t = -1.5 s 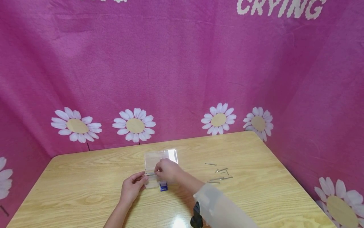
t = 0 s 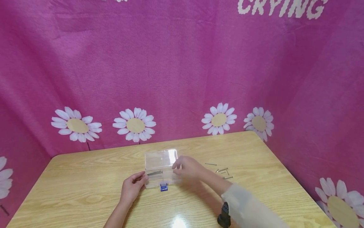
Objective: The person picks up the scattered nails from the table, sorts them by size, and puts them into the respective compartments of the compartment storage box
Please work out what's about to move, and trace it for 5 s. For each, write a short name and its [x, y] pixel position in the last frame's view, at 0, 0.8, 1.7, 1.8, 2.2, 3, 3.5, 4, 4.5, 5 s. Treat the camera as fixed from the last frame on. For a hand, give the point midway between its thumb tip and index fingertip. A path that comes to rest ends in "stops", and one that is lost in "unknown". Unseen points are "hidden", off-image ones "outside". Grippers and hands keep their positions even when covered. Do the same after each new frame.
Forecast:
long silver nail: hidden hidden hidden hidden [214, 180] [215, 179] [214, 174] [209, 167] [198, 168] [190, 169]
right hand: [176, 167] [193, 167] [209, 172] [211, 173] [218, 175] [219, 175] [219, 172] [214, 165] [204, 166] [196, 166]

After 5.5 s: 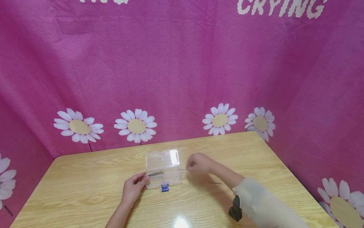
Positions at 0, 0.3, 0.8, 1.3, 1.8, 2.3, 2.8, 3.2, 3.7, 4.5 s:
long silver nail: [183, 170] [177, 170] [169, 172] [160, 173] [156, 172] [153, 174] [153, 174] [153, 175] hidden hidden
right hand: [190, 166] [184, 166] [176, 169] [167, 169] [163, 170] [161, 171] [161, 171] [161, 170] [169, 169] [190, 166]

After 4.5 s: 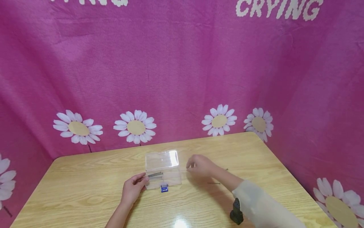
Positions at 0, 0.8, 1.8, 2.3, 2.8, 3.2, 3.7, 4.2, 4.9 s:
silver nail: hidden hidden [211, 166] [211, 165] [212, 164] [210, 162] [200, 163] [192, 164] [184, 166]
right hand: [189, 166] [200, 164] [215, 160] [216, 163] [216, 162] [215, 160] [205, 161] [197, 162] [189, 163]

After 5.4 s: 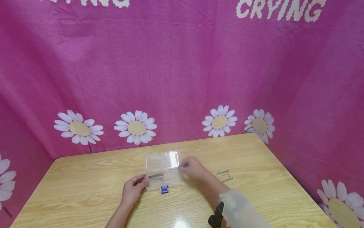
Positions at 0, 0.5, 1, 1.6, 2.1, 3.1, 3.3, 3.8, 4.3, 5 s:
silver nail: [228, 180] [228, 180] [228, 180] [228, 180] [228, 180] [228, 180] [227, 181] [227, 180] [225, 178] [211, 173]
right hand: [182, 168] [178, 169] [177, 168] [188, 165] [201, 164] [227, 175] [230, 176] [230, 177] [229, 173] [215, 171]

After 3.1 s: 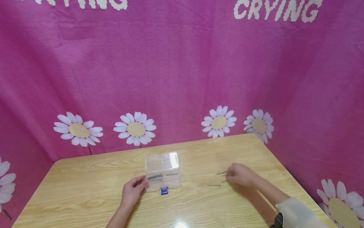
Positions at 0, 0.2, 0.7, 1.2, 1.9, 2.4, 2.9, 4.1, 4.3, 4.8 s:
silver nail: [226, 181] [227, 181] [226, 180] [225, 178] [210, 173] [199, 170] [190, 171] [175, 169] [173, 170] [171, 171]
right hand: [227, 175] [230, 177] [230, 177] [228, 174] [214, 171] [205, 169] [196, 168] [181, 168] [179, 169] [177, 170]

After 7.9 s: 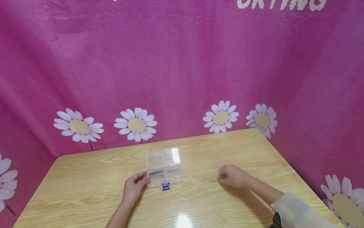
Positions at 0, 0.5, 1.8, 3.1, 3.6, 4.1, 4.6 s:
silver nail: [213, 179] [211, 178] [188, 170] [173, 168] [170, 168] [170, 170] [172, 171]

